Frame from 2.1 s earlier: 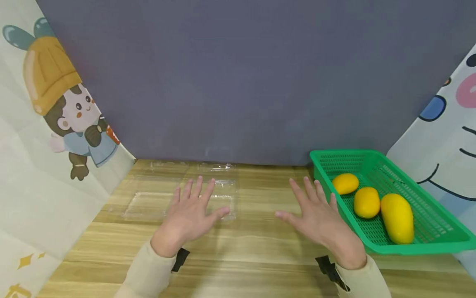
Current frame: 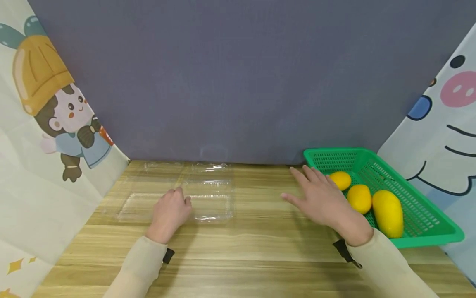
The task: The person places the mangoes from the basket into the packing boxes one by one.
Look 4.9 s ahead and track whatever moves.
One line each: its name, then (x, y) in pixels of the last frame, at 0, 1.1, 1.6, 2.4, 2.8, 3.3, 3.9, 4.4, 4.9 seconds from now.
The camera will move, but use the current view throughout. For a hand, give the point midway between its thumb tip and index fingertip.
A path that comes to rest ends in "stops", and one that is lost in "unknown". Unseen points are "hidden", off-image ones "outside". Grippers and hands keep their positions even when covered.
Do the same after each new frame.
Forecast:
clear plastic clamshell box: (207, 195) (213, 194) (217, 195) (220, 196) (222, 197) (222, 197) (223, 197) (224, 198) (226, 199)
left hand: (184, 198) (184, 197) (187, 198) (192, 197) (194, 197) (194, 197) (195, 199) (196, 201) (198, 201)
right hand: (290, 182) (315, 171) (327, 169) (340, 165) (346, 166) unknown

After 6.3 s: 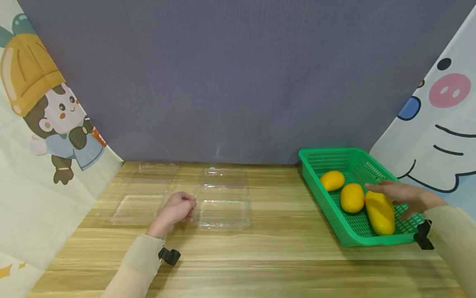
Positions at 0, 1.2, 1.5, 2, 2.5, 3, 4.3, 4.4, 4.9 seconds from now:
large yellow mango: (380, 212) (373, 217) (371, 217) (370, 216) (372, 214) (369, 206) (358, 194) (357, 194) (349, 191)
right hand: (381, 186) (369, 203) (367, 205) (367, 204) (368, 200) (367, 191) (353, 178) (353, 178) (346, 175)

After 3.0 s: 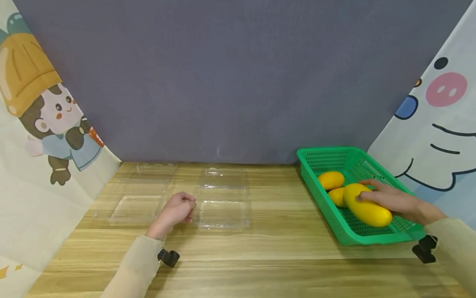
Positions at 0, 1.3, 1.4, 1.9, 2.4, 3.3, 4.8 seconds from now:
large yellow mango: (367, 205) (356, 193) (355, 192) (348, 191) (338, 191) (317, 195) (290, 194)
clear plastic clamshell box: (224, 199) (225, 200) (226, 200) (227, 200) (229, 200) (229, 201) (236, 203)
left hand: (196, 203) (198, 204) (198, 205) (200, 205) (202, 206) (202, 206) (208, 208)
right hand: (365, 190) (351, 177) (351, 177) (344, 174) (333, 175) (310, 179) (282, 179)

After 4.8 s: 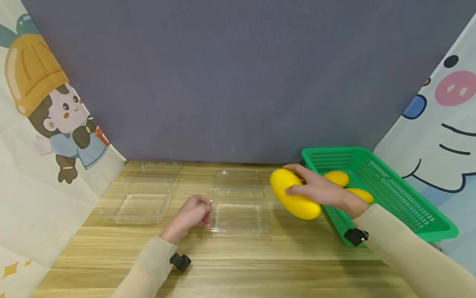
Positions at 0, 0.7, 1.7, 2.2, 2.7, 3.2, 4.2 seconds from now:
large yellow mango: (295, 195) (286, 197) (271, 204) (267, 206) (262, 209) (258, 213) (253, 217)
clear plastic clamshell box: (239, 203) (244, 205) (247, 206) stops
left hand: (212, 207) (216, 210) (220, 212) (221, 213) stops
right hand: (286, 179) (278, 183) (262, 191) (257, 194) (251, 200) (245, 206) (240, 215)

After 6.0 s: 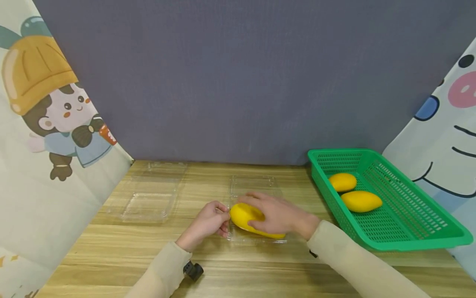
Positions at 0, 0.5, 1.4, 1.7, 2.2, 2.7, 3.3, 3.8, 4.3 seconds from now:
right hand: (244, 213) (246, 199) (260, 183) (264, 181) (271, 178) (278, 179) (281, 188) (282, 192) (283, 188)

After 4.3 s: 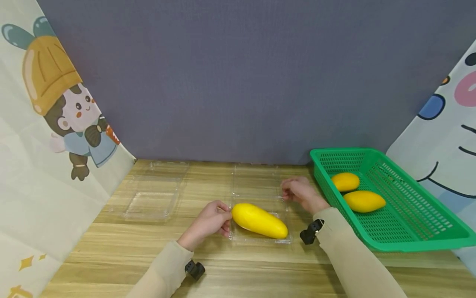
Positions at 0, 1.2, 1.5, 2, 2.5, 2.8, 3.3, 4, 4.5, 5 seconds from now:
clear plastic clamshell box: (259, 206) (258, 202) (258, 202) (256, 203) (256, 206) (256, 209) (255, 213) stops
left hand: (233, 216) (231, 214) (231, 214) (229, 212) (227, 210) (226, 209) (224, 202) (226, 206) (226, 210) (227, 211)
right hand: (285, 188) (290, 175) (289, 176) (287, 181) (288, 187) (289, 191) (288, 199) (286, 207) (285, 212) (285, 212)

